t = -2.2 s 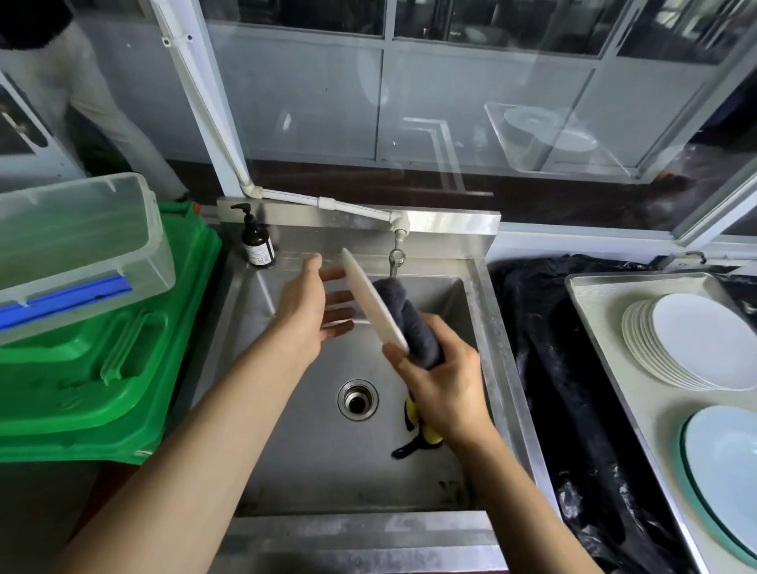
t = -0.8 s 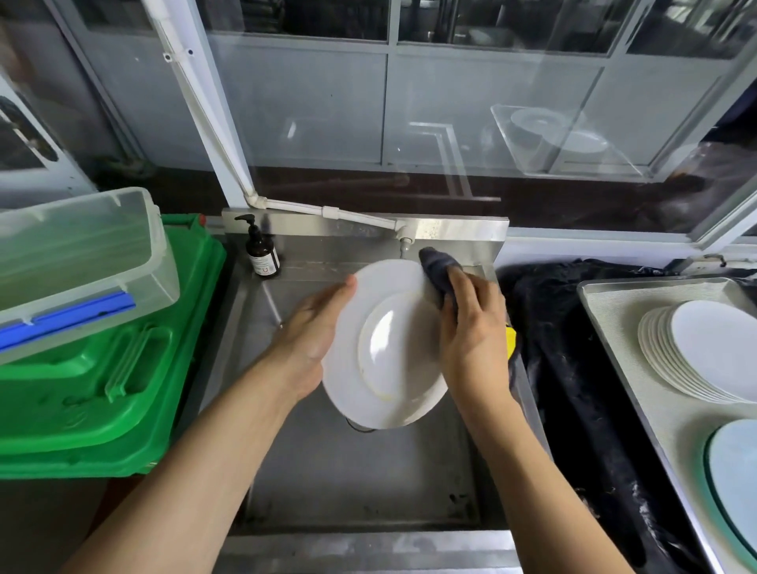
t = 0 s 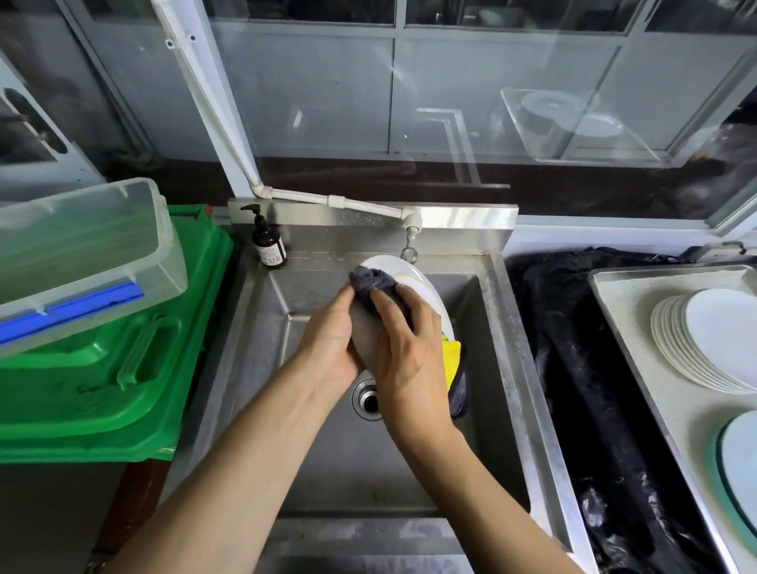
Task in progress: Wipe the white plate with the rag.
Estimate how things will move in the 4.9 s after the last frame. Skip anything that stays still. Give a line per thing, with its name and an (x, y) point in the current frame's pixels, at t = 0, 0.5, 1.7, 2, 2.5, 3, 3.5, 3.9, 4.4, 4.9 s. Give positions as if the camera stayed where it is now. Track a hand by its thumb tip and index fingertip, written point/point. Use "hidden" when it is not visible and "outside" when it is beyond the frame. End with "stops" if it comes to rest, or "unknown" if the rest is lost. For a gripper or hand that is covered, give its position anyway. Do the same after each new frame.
white plate: (402, 314) (391, 302) (394, 306) (393, 319) (390, 324) (386, 290) (398, 309) (387, 309) (394, 304) (398, 340)
grey and yellow rag: (408, 322) (422, 357) (397, 319) (443, 265) (415, 254) (396, 356) (460, 271) (403, 308) (425, 322) (420, 266)
left hand: (367, 277)/(388, 292) (332, 270)/(354, 274) (342, 268)/(365, 288) (346, 273)/(360, 275) (355, 271)/(366, 278) (329, 255)/(343, 262) (345, 266)/(358, 271) (345, 273)/(356, 278) (341, 270)/(353, 273) (366, 290)/(376, 295)
right hand: (378, 334)/(377, 291) (431, 379)/(418, 351) (381, 347)/(375, 310) (464, 286)/(461, 258) (435, 285)/(426, 255) (398, 378)/(382, 354) (475, 292)/(471, 267) (426, 330)/(423, 304) (445, 352)/(440, 323) (436, 293)/(424, 263)

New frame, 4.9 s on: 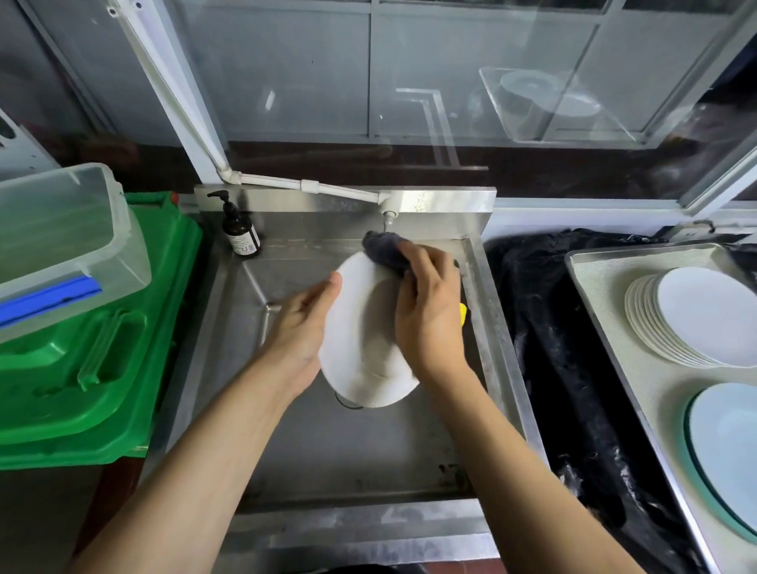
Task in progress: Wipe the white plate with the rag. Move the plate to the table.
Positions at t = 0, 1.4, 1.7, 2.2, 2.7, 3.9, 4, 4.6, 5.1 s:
white plate: (371, 329) (429, 368) (474, 357) (477, 385) (572, 390) (710, 317) (711, 315) (715, 311) (719, 310)
grey and yellow rag: (390, 252) (531, 390) stops
stack of light blue plates: (724, 456) (724, 456) (724, 456) (724, 456) (724, 456) (724, 456) (724, 456) (724, 456) outside
left hand: (337, 279)/(348, 283) (427, 333)/(432, 360) (478, 369)/(472, 388) (513, 445)/(512, 406) (537, 368)/(539, 346) (713, 302)/(690, 292) (723, 300)/(691, 291) (723, 326)/(699, 317) (707, 423)/(683, 405)
right hand: (409, 279)/(396, 249) (481, 355)/(469, 352) (507, 328)/(489, 369) (562, 427)/(546, 437) (663, 425)/(648, 427) outside outside outside outside

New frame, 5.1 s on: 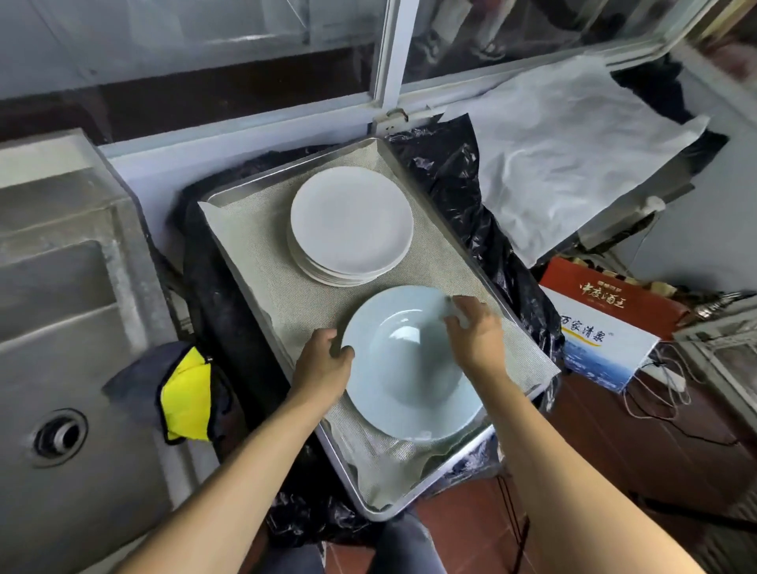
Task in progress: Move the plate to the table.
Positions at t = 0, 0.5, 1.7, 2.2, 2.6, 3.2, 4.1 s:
stack of light blue plates: (409, 362) (417, 363) (389, 411) outside hidden hidden hidden
left hand: (347, 350)/(337, 335) (374, 386)/(349, 376) (334, 453)/(273, 420) outside unknown
right hand: (452, 322)/(452, 303) (449, 337)/(468, 313) (411, 365)/(420, 312) outside unknown

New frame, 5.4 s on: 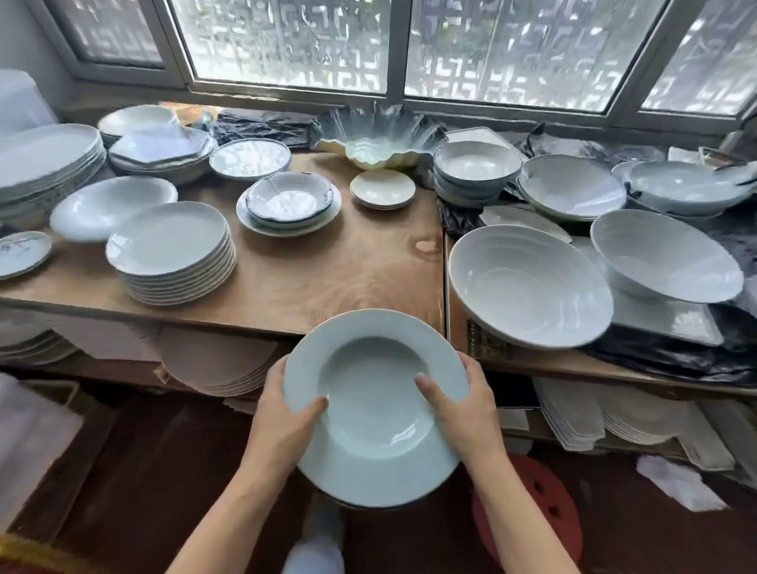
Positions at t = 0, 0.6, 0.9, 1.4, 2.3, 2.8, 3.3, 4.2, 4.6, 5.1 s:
stack of light blue plates: (376, 406) (363, 274) (376, 251) (394, 239) (394, 235) (394, 235) (394, 235) hidden hidden hidden
left hand: (322, 398)/(302, 354) (334, 260)/(319, 251) (353, 236)/(345, 237) (370, 227)/(361, 227) (367, 223)/(366, 217) (391, 206)/(399, 204) (490, 313)/(504, 321) unknown
right hand: (417, 378)/(445, 352) (395, 267)/(416, 265) (405, 244)/(426, 242) (419, 237)/(439, 237) (409, 222)/(413, 215) (435, 229)/(441, 218) (529, 404)/(549, 387) unknown

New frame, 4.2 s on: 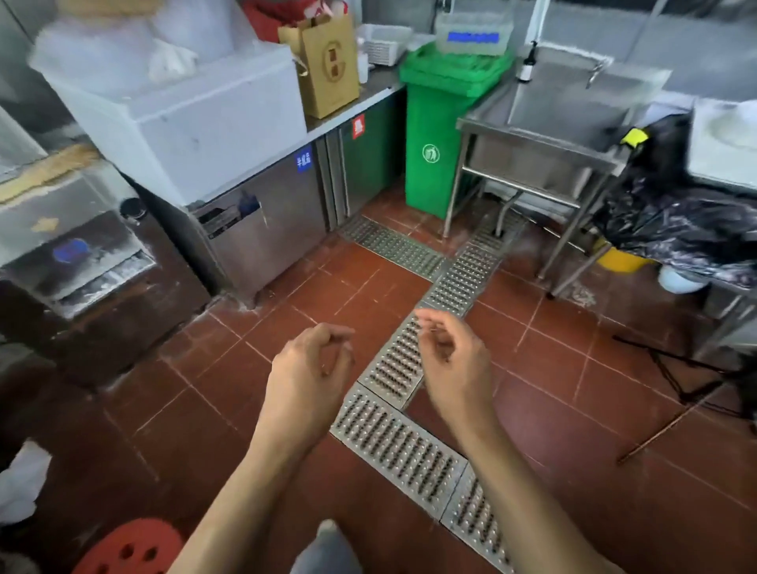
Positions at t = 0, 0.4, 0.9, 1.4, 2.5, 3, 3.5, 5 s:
white plate: (748, 114) (748, 114) (748, 114) (748, 114) (748, 114) (748, 114) outside (717, 89)
stack of white plates: (739, 125) (739, 125) (739, 125) (739, 125) (739, 125) (739, 125) outside (709, 102)
left hand: (345, 344)/(356, 332) (438, 229)/(447, 222) (531, 175)/(540, 175) (646, 139)/(652, 141) (718, 92)/(725, 93) outside outside/(728, 106) (704, 77)/(695, 83)
right hand: (422, 334)/(418, 312) (484, 245)/(485, 230) (570, 196)/(569, 187) (685, 157)/(683, 148) (753, 100)/(753, 93) outside outside (738, 77)/(733, 87)

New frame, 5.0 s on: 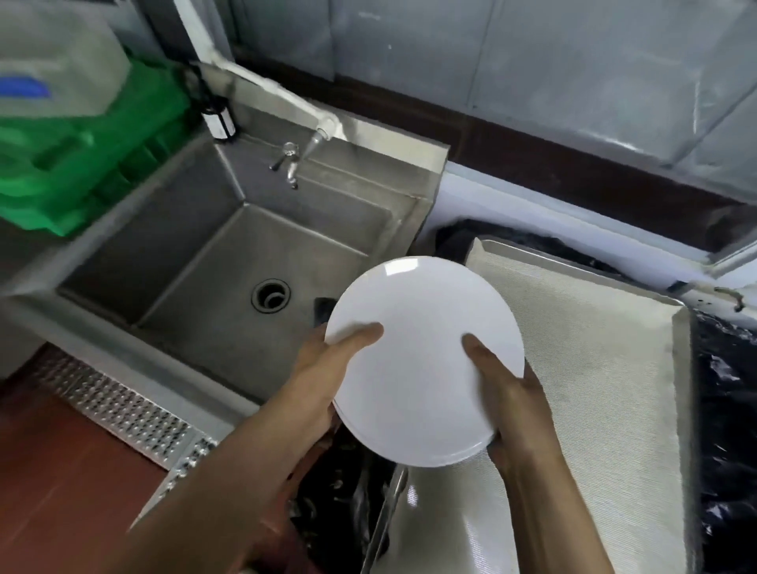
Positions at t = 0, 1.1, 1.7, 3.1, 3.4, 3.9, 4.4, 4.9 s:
white plate: (423, 360) outside hidden hidden hidden hidden hidden hidden
stack of white plates: (423, 366) outside outside hidden hidden hidden hidden hidden
left hand: (382, 331)/(376, 328) outside unknown
right hand: (465, 343)/(473, 333) outside unknown

